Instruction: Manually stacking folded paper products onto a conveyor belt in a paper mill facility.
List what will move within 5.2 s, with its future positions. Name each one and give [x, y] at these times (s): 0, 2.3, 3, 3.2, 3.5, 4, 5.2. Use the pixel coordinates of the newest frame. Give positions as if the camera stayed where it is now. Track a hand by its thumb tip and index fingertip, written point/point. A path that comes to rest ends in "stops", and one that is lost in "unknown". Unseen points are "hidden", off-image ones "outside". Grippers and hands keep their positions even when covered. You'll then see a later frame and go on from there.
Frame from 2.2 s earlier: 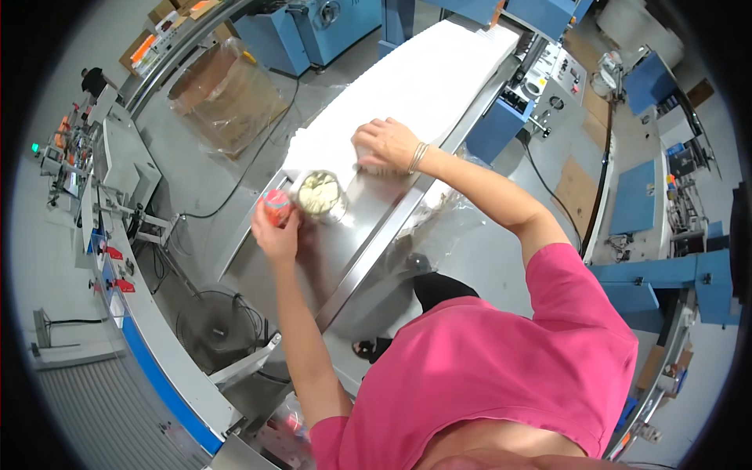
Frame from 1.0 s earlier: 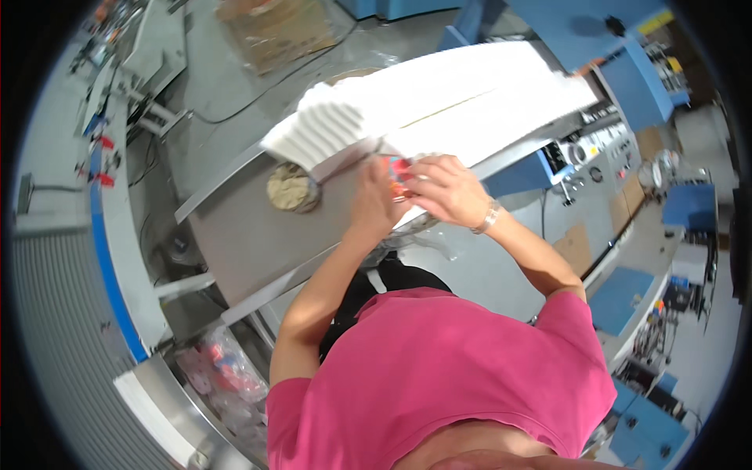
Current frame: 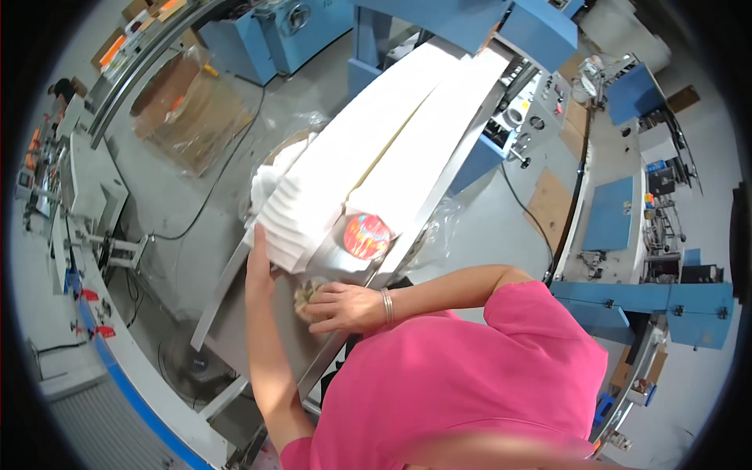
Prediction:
clear jar with cream-colored contents: [310, 300] [317, 299] [317, 299] [317, 299] [309, 298] [353, 114] [371, 133]
long row of folded white napkins: [341, 159] [331, 161] [248, 293] [257, 284] [263, 269] [269, 268] [253, 303]
left hand: [260, 223]/[275, 227] [266, 230]/[272, 223] [203, 344]/[210, 333] [212, 328]/[219, 323] [215, 330]/[218, 320] [216, 338]/[217, 330] [226, 339]/[226, 331]
right hand: [341, 329]/[321, 324] [371, 104]/[388, 104] [277, 219]/[296, 206] [303, 201]/[321, 191] [304, 311]/[300, 272] [346, 138]/[355, 93] [301, 207]/[317, 201]

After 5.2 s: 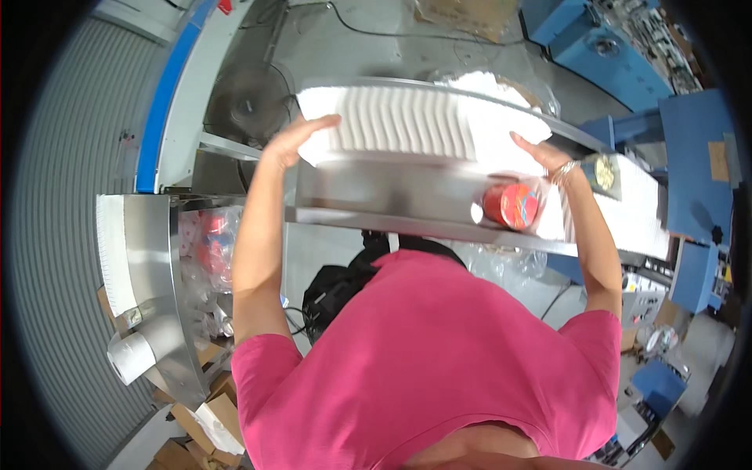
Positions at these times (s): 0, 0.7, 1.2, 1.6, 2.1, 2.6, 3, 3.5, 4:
long row of folded white napkins: [421, 125] [362, 127] [132, 242] [132, 280] [127, 267] [94, 254] [94, 245] stops
small white napkin bundle: hidden hidden hidden hidden hidden [87, 219] [82, 204] [110, 196] [145, 139]
left hand: [336, 112]/[332, 109] [324, 130]/[322, 117] [158, 255]/[158, 247] [144, 304]/[155, 302] [129, 299]/[137, 304] [140, 211]/[124, 219] [142, 219]/[131, 214] [134, 217]/[125, 219] [140, 223]/[131, 220]
right hand: [512, 132]/[508, 142] [494, 131]/[493, 110] [210, 153]/[209, 138] [148, 233]/[153, 221] [141, 230]/[153, 204] [139, 209]/[147, 213] [142, 202]/[133, 198] [142, 180]/[145, 178] [159, 123]/[170, 111]

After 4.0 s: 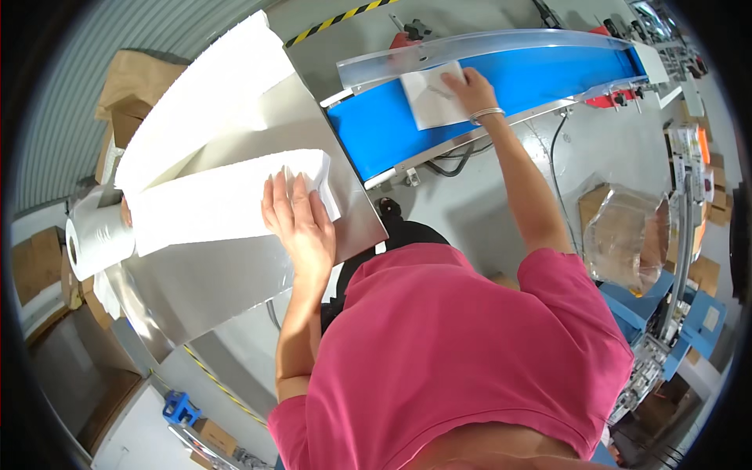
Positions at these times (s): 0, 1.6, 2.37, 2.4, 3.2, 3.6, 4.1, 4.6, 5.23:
small white napkin bundle: [434, 96] [623, 66] hidden hidden hidden hidden hidden hidden hidden
small white napkin bundle: hidden [327, 174] [508, 73] [508, 73] [508, 73] [508, 73] [508, 73] hidden hidden
small white napkin bundle: hidden hidden [338, 188] [337, 174] [611, 50] [611, 50] [611, 50] [611, 50] hidden
small white napkin bundle: hidden hidden hidden hidden [366, 134] [626, 63] stops
small white napkin bundle: hidden hidden hidden hidden hidden [270, 199] [403, 103] [583, 64] [583, 64]
small white napkin bundle: hidden hidden hidden hidden hidden hidden hidden [312, 163] [503, 79]
left hand: [311, 197]/[303, 175] [309, 200]/[301, 178] [294, 202]/[283, 182] [288, 203]/[273, 184] [272, 203]/[259, 183] [278, 205]/[274, 187] [263, 205]/[253, 186] [257, 206]/[241, 190] [261, 205]/[248, 188]
right hand: [442, 77]/[458, 82] [335, 180]/[316, 153] [326, 164]/[322, 146] [332, 151]/[334, 138] [369, 114]/[378, 109] [318, 173]/[302, 143] [411, 90]/[429, 74] [339, 133]/[348, 127] [279, 182]/[264, 155]

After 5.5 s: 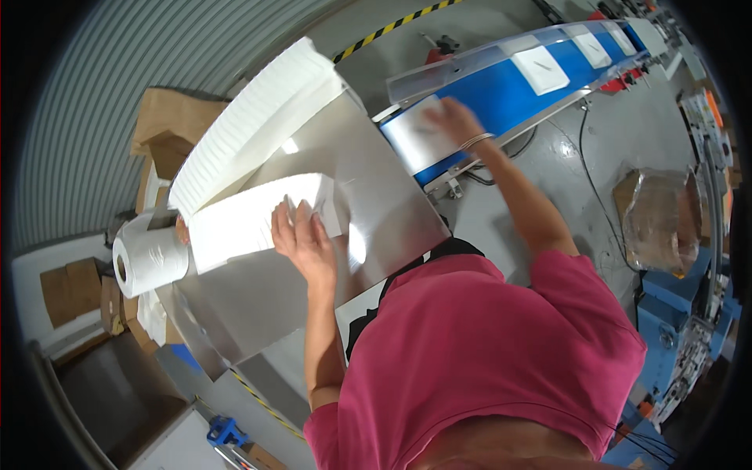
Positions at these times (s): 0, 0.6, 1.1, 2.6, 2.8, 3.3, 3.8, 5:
small white napkin bundle: [421, 135] [618, 38] [618, 38] [618, 38] [618, 38] hidden hidden hidden
small white napkin bundle: hidden [357, 190] [589, 46] [589, 46] [589, 46] [589, 46] hidden hidden
small white napkin bundle: hidden hidden [312, 203] [534, 69] [534, 69] [534, 69] [534, 69] hidden
small white napkin bundle: hidden hidden hidden [432, 119] [543, 68] stops
small white napkin bundle: hidden hidden hidden hidden [290, 210] [441, 124] [509, 85] [509, 85]
small white napkin bundle: hidden hidden hidden hidden hidden hidden [303, 205] [558, 75]
left hand: [313, 219]/[303, 204] [314, 219]/[297, 205] [310, 222]/[304, 206] [292, 223]/[284, 209] [298, 223]/[293, 211] [282, 225]/[272, 211] [290, 220]/[272, 206] [267, 228]/[257, 213]
right hand: [423, 116]/[435, 113] [354, 180]/[357, 166] [386, 154]/[375, 124] [442, 105]/[456, 85] [350, 184]/[332, 151] [443, 114]/[442, 99] [315, 192]/[312, 177] [439, 123]/[443, 103]

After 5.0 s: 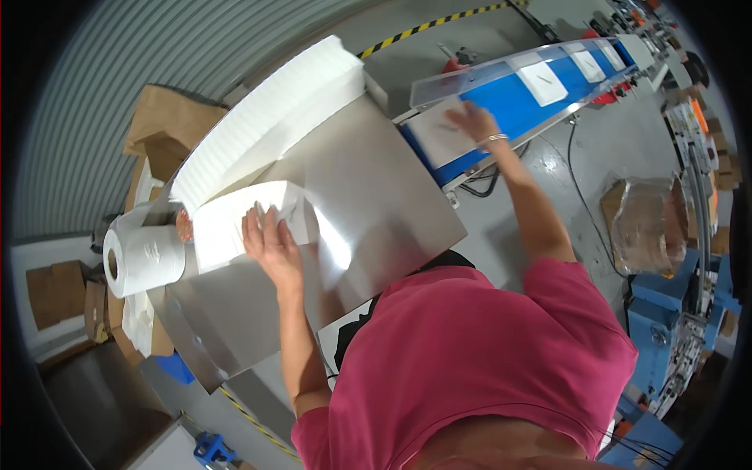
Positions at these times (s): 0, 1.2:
small white napkin bundle: [442, 133] [536, 66]
right hand: [435, 134]/[437, 116] [331, 193]/[318, 170]

